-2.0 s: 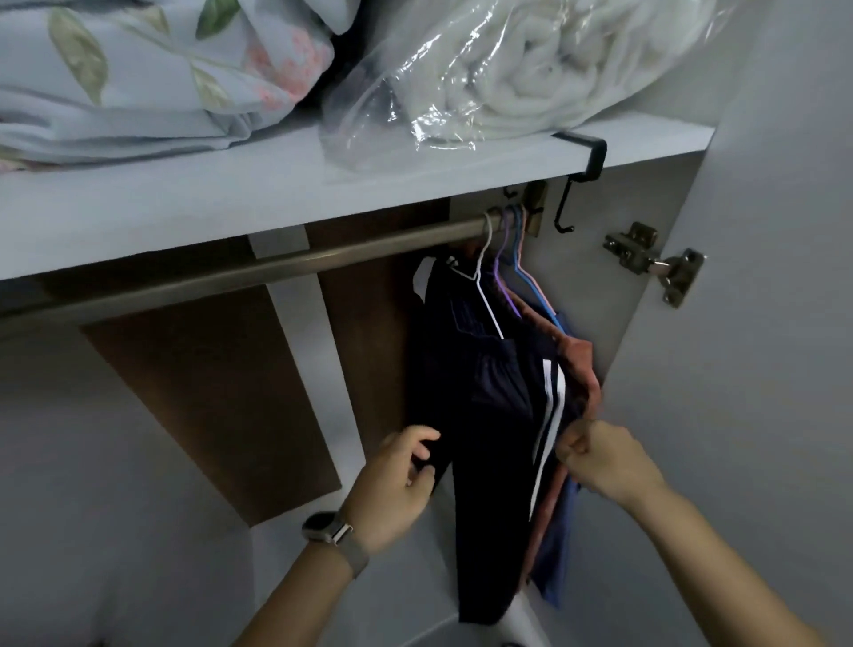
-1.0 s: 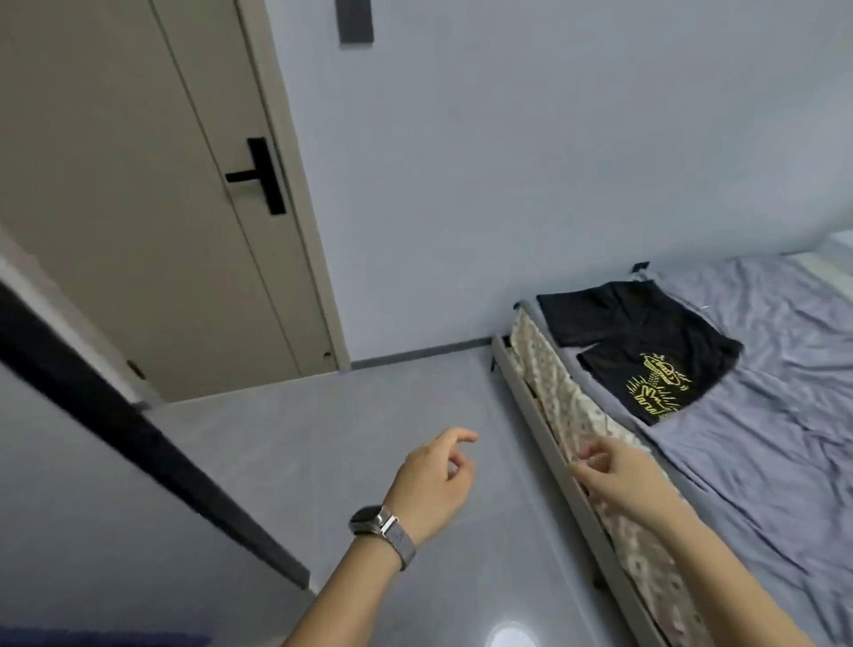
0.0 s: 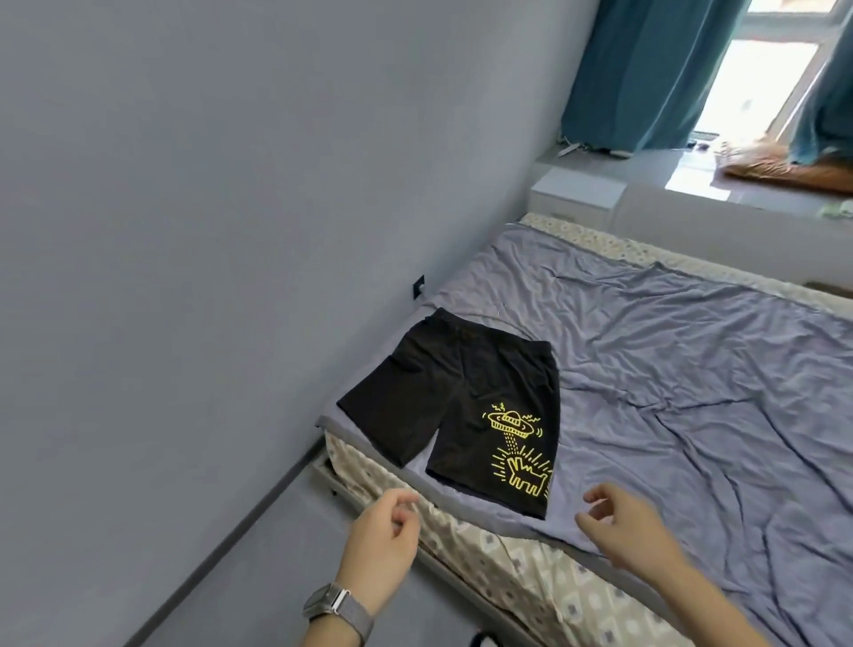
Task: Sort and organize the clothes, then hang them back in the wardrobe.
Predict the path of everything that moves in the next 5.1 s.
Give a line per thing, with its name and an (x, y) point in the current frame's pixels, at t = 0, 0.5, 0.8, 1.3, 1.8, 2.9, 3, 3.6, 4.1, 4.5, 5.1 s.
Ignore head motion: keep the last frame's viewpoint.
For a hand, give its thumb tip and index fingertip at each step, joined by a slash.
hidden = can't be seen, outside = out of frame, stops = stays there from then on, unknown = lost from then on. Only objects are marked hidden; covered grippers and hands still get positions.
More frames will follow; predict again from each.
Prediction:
black shorts with yellow print on gray hanger: (467, 400) (467, 400) (467, 400) (467, 400) (466, 390) (456, 376) (463, 371) (461, 360) (389, 405) outside hidden
left hand: (411, 511)/(425, 498) (441, 352)/(447, 346) (445, 351)/(451, 345) (457, 361)/(461, 355) (457, 357)/(460, 351) (470, 382)/(474, 373) (465, 381)/(470, 371) (366, 332)/(364, 320) (161, 365)/(154, 383) unknown
right hand: (575, 516)/(581, 506) (543, 380)/(550, 375) (523, 400)/(531, 394) (526, 372)/(530, 361) (519, 354)/(538, 329) (521, 353)/(537, 363) (530, 342)/(547, 361) (498, 299)/(526, 319) (427, 257)/(476, 259) (277, 481)/(364, 397) unknown

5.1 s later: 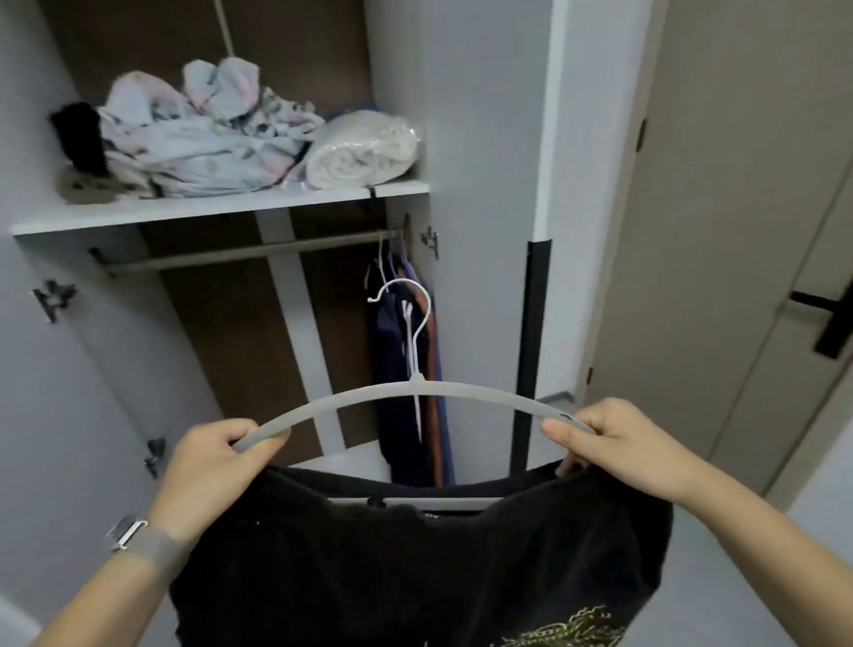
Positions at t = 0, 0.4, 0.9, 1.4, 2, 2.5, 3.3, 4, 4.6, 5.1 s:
black shorts with yellow print on gray hanger: (420, 580) (328, 503) (361, 362) (376, 356) (368, 374) stops
left hand: (290, 423)/(248, 464) (184, 427)/(186, 409) (263, 350)/(273, 341) (260, 336)/(268, 329) (306, 315)/(312, 311) (456, 408)/(466, 401) unknown
right hand: (541, 422)/(595, 460) (371, 362)/(407, 390) (367, 270)/(376, 293) (369, 277)/(373, 296) (368, 317)/(375, 323) (501, 480)/(529, 485) unknown

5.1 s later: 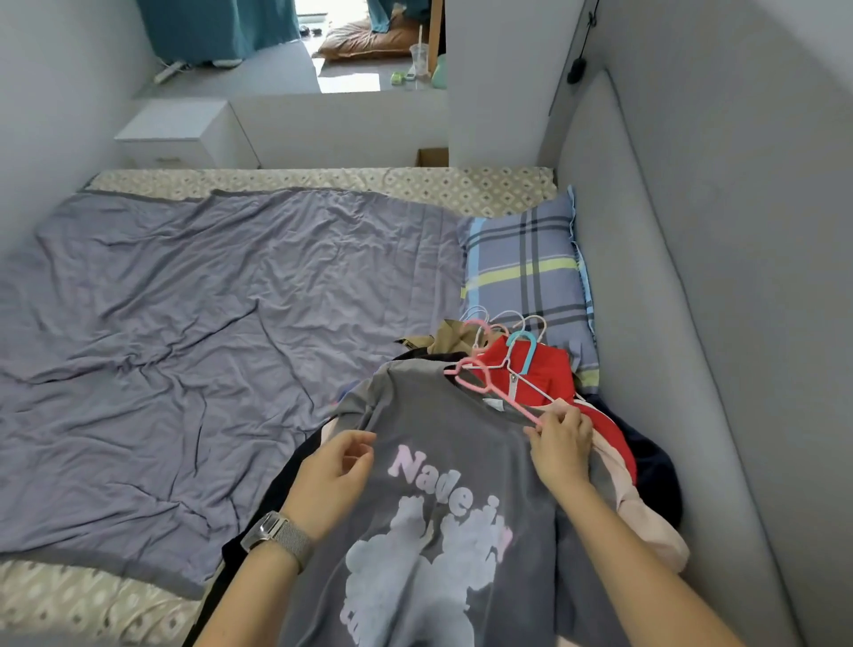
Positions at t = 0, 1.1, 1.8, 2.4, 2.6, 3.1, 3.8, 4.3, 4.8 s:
gray printed T-shirt on pink hanger: (446, 520) (440, 550) (439, 561) (370, 631) outside outside outside hidden hidden
pink T-shirt on white hanger: (633, 507) (484, 416) (467, 467) (289, 624) outside hidden hidden hidden hidden
left hand: (369, 456)/(380, 442) (373, 440)/(384, 448) (370, 446)/(374, 436) (122, 583)/(142, 575) outside unknown
right hand: (530, 431)/(545, 428) (542, 425)/(563, 406) (516, 426)/(549, 474) (302, 596)/(333, 617) outside unknown

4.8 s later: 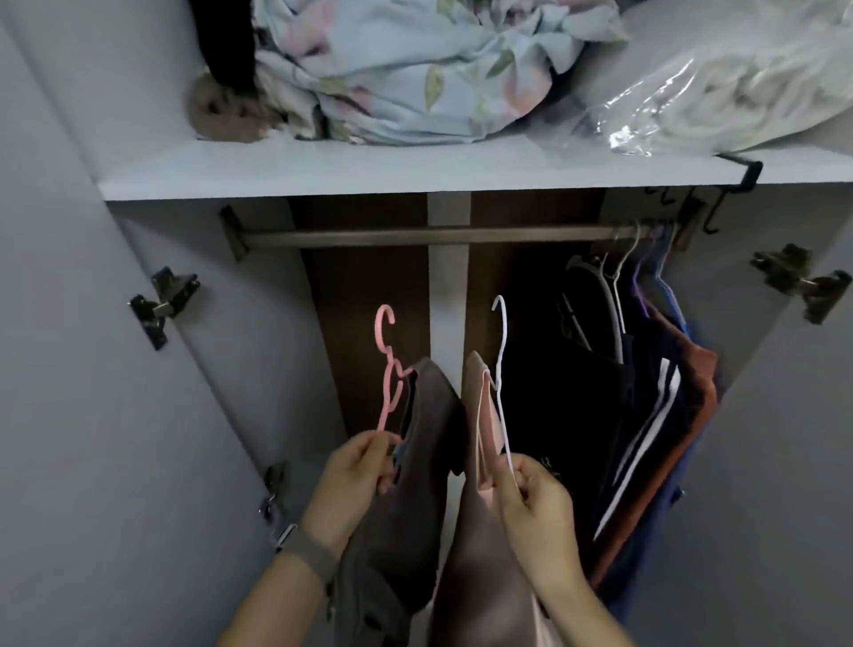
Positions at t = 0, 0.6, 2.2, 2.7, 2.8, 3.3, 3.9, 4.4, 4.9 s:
gray printed T-shirt on pink hanger: (407, 514) (332, 434) (363, 507) (363, 507) (362, 505) (352, 490) (324, 446) (262, 391) (263, 389)
pink T-shirt on white hanger: (486, 547) (449, 393) hidden hidden hidden hidden (391, 429) (352, 384) (369, 373)
left hand: (383, 437)/(405, 446) (284, 289)/(297, 303) unknown
right hand: (498, 462)/(484, 481) (449, 358)/(453, 374) unknown

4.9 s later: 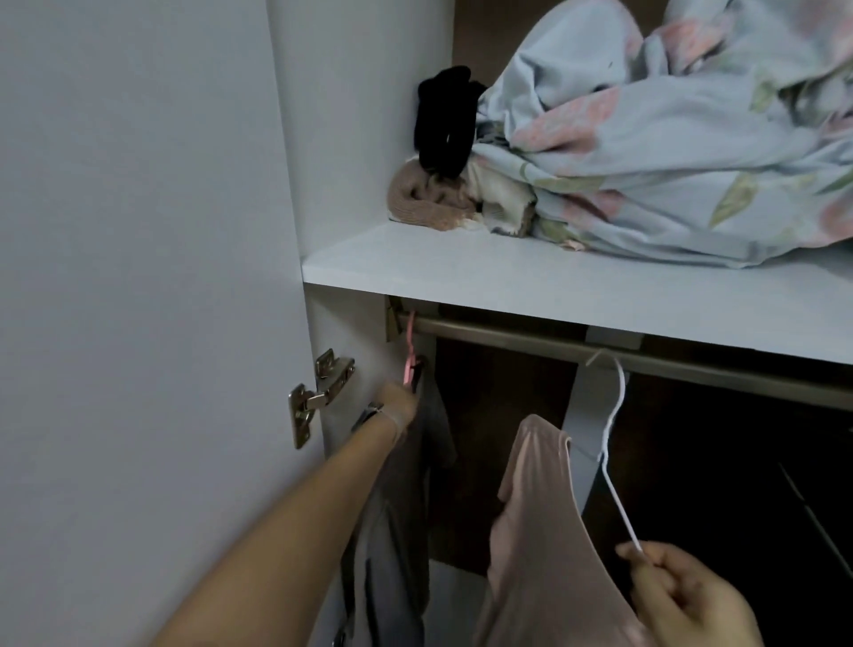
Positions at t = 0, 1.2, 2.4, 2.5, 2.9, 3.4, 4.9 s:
gray printed T-shirt on pink hanger: (393, 520) (458, 544) (458, 544) (458, 544) (458, 544) (458, 544) hidden
pink T-shirt on white hanger: (546, 560) (439, 544) (446, 521) (446, 523) (475, 515) (471, 555) hidden
left hand: (417, 388)/(419, 407) (378, 556)/(403, 542) (414, 460)/(416, 462) (419, 465)/(415, 472) (468, 516)/(449, 484) outside unknown
right hand: (635, 553)/(602, 568) (424, 438)/(429, 421) (538, 512)/(532, 502) (546, 520)/(541, 509) (609, 593)/(599, 585) outside unknown

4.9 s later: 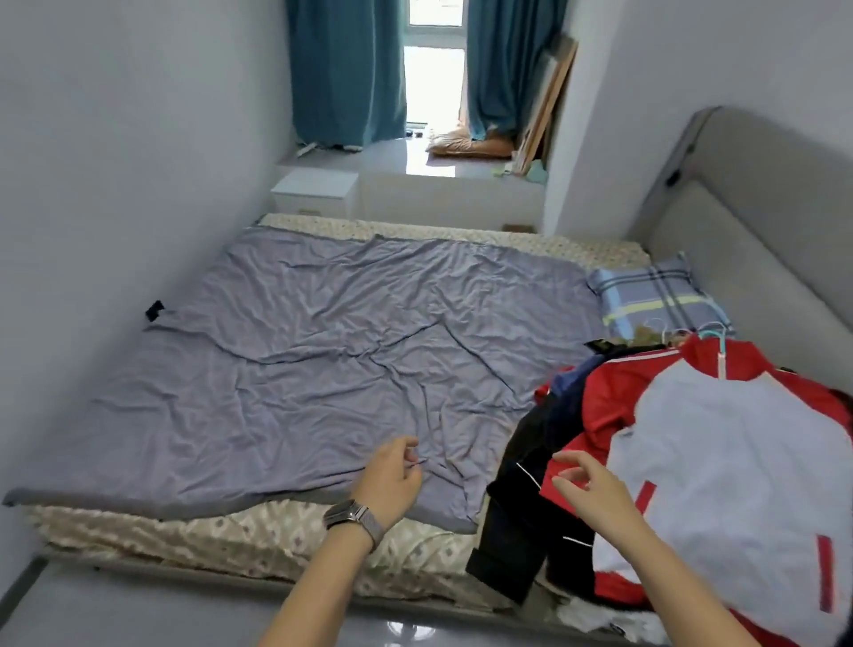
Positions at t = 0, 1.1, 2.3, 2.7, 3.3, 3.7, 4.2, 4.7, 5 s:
red and white jacket on blue hanger: (726, 480) (726, 480) (731, 444) (747, 439) (748, 436) (751, 450) (665, 498) outside outside
navy sweater on peach hanger: (546, 447) (546, 447) (546, 447) (546, 447) (694, 383) (673, 377) (606, 430) (411, 570) outside
left hand: (418, 460)/(417, 440) (705, 391)/(702, 383) (725, 360)/(705, 341) (738, 356)/(712, 376) (736, 358)/(710, 383) (718, 386)/(694, 391) (613, 466)/(563, 459) outside unknown
right hand: (554, 480)/(549, 461) (802, 447)/(795, 435) (759, 400)/(794, 412) (783, 371)/(794, 388) (751, 372)/(771, 384) (755, 352)/(777, 368) (646, 404)/(667, 419) outside outside

